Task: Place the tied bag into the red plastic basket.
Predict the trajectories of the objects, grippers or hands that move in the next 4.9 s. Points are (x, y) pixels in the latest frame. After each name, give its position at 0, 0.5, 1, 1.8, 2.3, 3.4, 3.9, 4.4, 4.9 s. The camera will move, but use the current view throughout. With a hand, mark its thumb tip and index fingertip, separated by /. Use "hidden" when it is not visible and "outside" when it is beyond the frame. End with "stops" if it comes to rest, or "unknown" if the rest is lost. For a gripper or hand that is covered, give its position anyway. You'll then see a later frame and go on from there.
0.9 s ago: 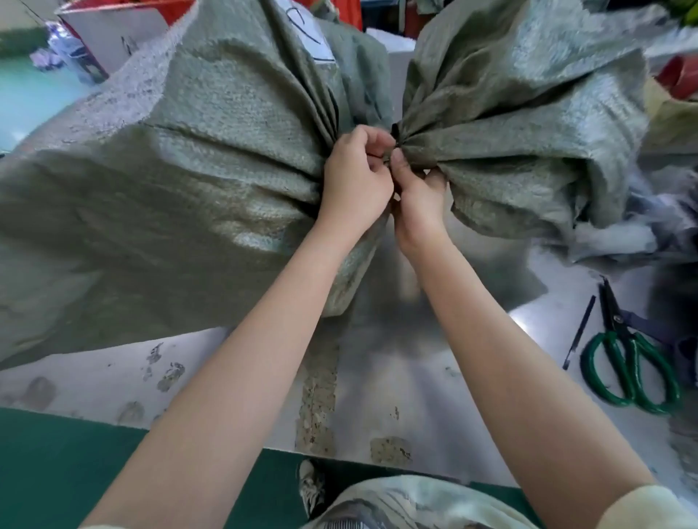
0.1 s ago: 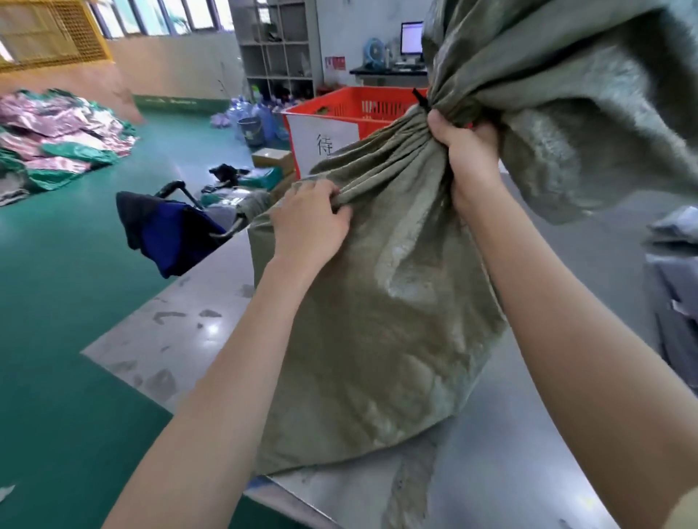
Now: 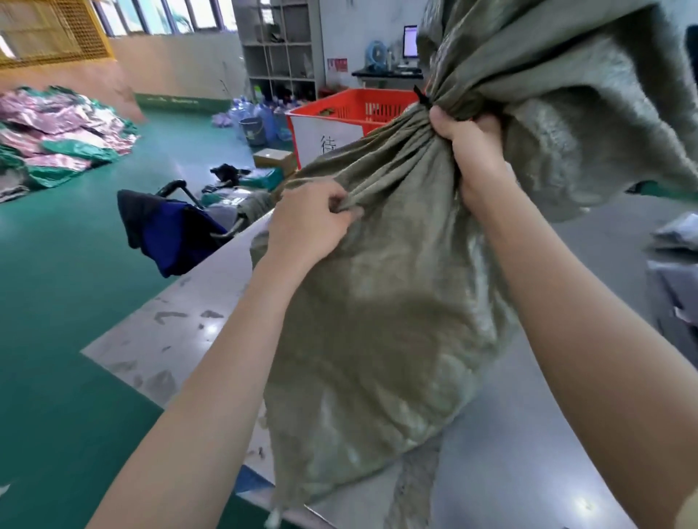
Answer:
tied grey-green woven sack: (387, 278) (390, 298) (372, 248) (383, 86) outside outside outside (385, 21) (398, 75)
left hand: (362, 204)/(350, 211) (411, 216)/(404, 216) (367, 304)/(370, 206) unknown
right hand: (425, 112)/(440, 108) (348, 177)/(381, 166) (386, 99)/(395, 78) unknown

